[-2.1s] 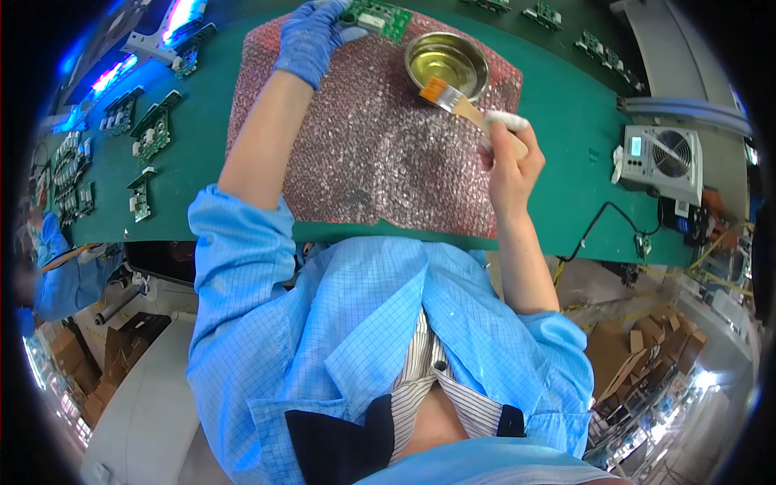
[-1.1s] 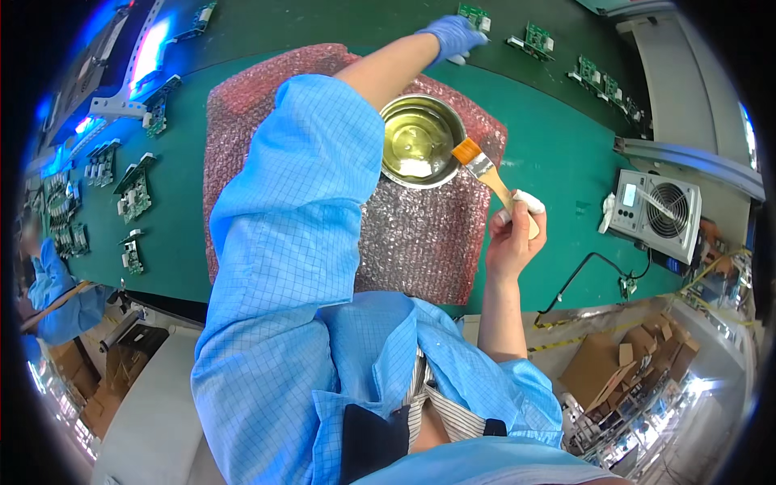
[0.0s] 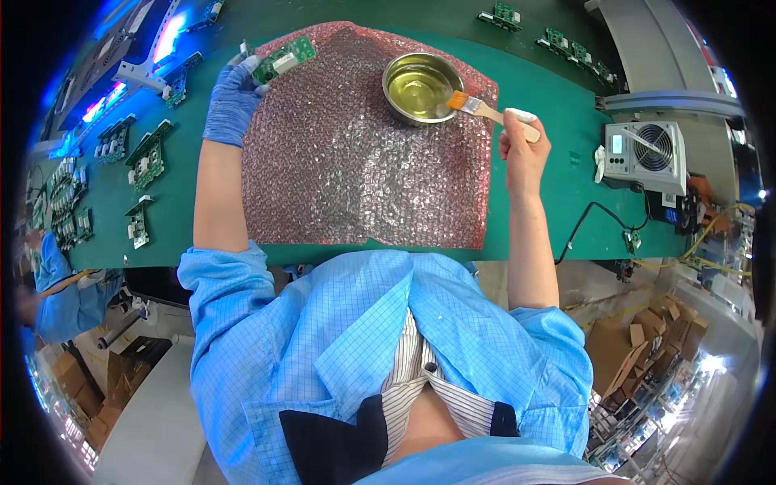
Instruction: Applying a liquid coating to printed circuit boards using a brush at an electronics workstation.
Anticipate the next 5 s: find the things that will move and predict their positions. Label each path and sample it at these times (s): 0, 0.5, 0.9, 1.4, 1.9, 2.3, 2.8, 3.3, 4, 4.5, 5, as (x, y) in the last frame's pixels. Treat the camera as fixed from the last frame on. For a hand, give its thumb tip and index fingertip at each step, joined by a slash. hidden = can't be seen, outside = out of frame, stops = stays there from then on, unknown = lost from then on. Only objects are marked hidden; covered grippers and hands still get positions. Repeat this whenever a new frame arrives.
wooden-handled brush with orange bristles: (487, 112) (500, 112) (447, 103) (419, 112) (431, 133) (412, 154) (423, 141) (428, 125) (416, 131) (446, 124) (480, 111)
green circuit board: (286, 58) (359, 85) (375, 114) (370, 133) (366, 123) (366, 118) (362, 116) (362, 95) (360, 86) (301, 22) (209, 27)
left hand: (251, 60)/(247, 51) (330, 57)/(337, 57) (354, 85)/(368, 68) (363, 90)/(375, 83) (359, 84)/(367, 78) (356, 82)/(362, 76) (344, 85)/(354, 72) (336, 73)/(337, 60) (331, 69)/(328, 57) (268, 12)/(266, 17) outside
right hand: (509, 112)/(507, 116) (529, 118)/(522, 114) (477, 110)/(472, 96) (442, 114)/(436, 104) (455, 138)/(450, 131) (424, 151)/(422, 141) (449, 140)/(444, 134) (452, 130)/(449, 129) (435, 128)/(433, 130) (473, 129)/(471, 127) (512, 121)/(506, 121)

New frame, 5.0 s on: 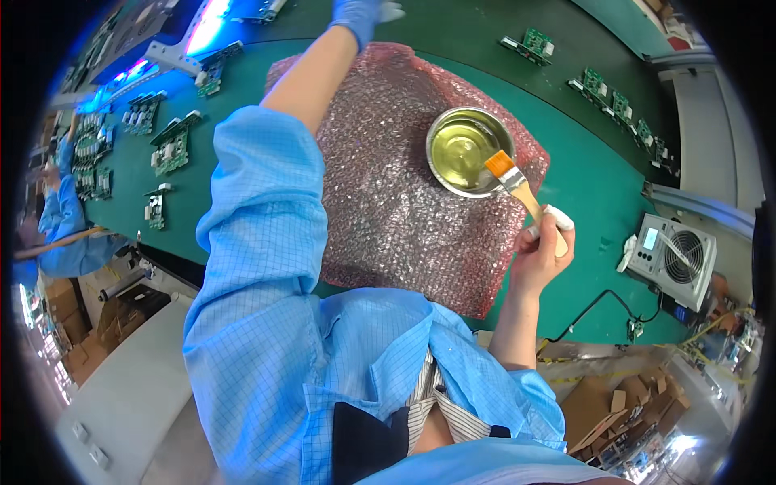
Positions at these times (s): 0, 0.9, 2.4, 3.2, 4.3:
wooden-handled brush with orange bristles: (524, 194) (507, 181) (481, 215) (453, 221) (477, 234)
green circuit board: (536, 46) (377, 50) (413, 242) (419, 209) (414, 211)
left hand: outside (356, 24)/(343, 15) (434, 172)/(442, 156) (420, 148)/(426, 135) (400, 147)/(408, 136)
right hand: (553, 216)/(546, 212) (527, 185)/(523, 184) (506, 230)/(503, 215) (468, 237)/(471, 224) (504, 246)/(499, 235)

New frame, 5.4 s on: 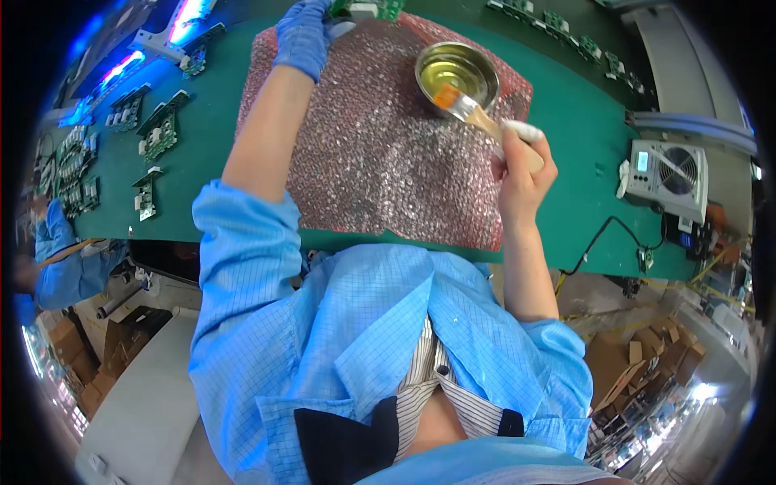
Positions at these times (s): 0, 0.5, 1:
wooden-handled brush with orange bristles: (484, 121) (499, 117) (531, 123)
green circuit board: (371, 7) (228, 1) hidden
left hand: outside outside (530, 15)/(518, 19)
right hand: (509, 133)/(506, 128) (528, 129)/(522, 128) (557, 140)/(554, 137)

